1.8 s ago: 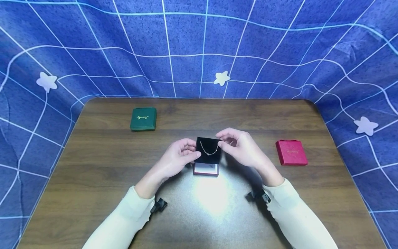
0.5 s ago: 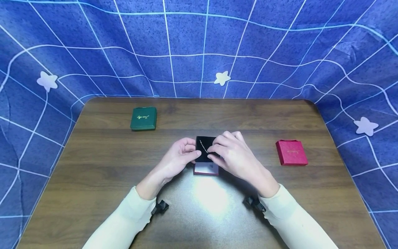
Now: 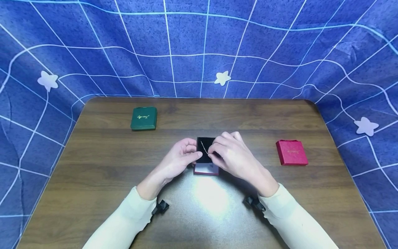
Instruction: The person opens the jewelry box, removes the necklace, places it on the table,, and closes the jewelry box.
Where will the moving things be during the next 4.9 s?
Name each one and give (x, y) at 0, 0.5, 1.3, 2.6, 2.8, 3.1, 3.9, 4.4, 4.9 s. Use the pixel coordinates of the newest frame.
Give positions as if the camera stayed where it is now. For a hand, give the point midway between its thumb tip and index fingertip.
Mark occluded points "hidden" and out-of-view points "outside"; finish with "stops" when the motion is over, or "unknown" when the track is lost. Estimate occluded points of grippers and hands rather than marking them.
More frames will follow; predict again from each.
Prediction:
thin chain necklace: (205, 149) (206, 146) (207, 140) (208, 142) (207, 141) (205, 140) (201, 139) (205, 136) (219, 140)
right hand: (206, 154) (208, 147) (205, 133) (209, 141) (208, 139) (204, 137) (198, 135) (203, 133) (209, 130)

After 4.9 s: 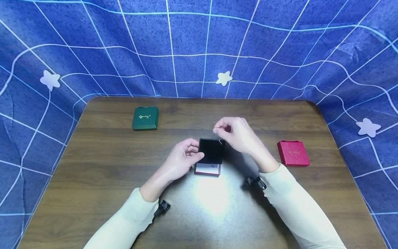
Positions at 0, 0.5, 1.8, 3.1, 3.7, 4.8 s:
thin chain necklace: (220, 140) (221, 136) (220, 136) (227, 129) (241, 115) (240, 119)
right hand: (210, 131) (217, 129) (216, 128) (225, 115) (238, 100) (242, 97)

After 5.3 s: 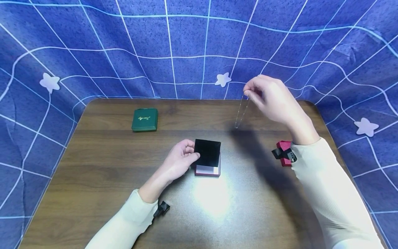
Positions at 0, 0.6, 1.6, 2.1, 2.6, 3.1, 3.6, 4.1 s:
thin chain necklace: (241, 111) (237, 97) (234, 119) (233, 123) (231, 127) (231, 128) stops
right hand: (241, 92) (239, 75) (233, 108) (231, 119) (230, 130) (228, 141) (227, 150) (227, 154)

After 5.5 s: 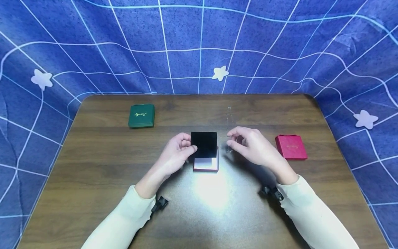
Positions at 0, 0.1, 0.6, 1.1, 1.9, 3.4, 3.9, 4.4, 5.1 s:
black velvet insert pad: (204, 145) (204, 145) (206, 146) (207, 148) (213, 151) (210, 155) (206, 156) stops
left hand: (191, 145) (191, 145) (193, 147) (193, 148) (195, 154) (195, 158) stops
right hand: (223, 141) (221, 141) (212, 146) (213, 150) (220, 153) (216, 156) (212, 159) (210, 157) (209, 157)

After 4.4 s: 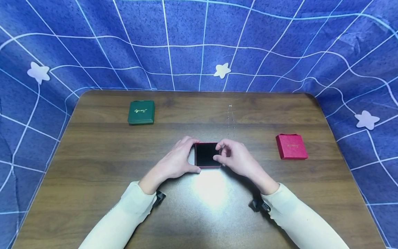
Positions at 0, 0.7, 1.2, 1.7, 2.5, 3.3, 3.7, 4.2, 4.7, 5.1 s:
red jewelry box lid: (292, 147) (292, 147) (292, 147) (292, 147) (289, 146) (288, 146) (276, 142) (239, 144) (216, 148) (210, 150)
right hand: (211, 155) (210, 156) (211, 153) (242, 142) (282, 147) (283, 147) (269, 143) (233, 146) (209, 150) (204, 152)

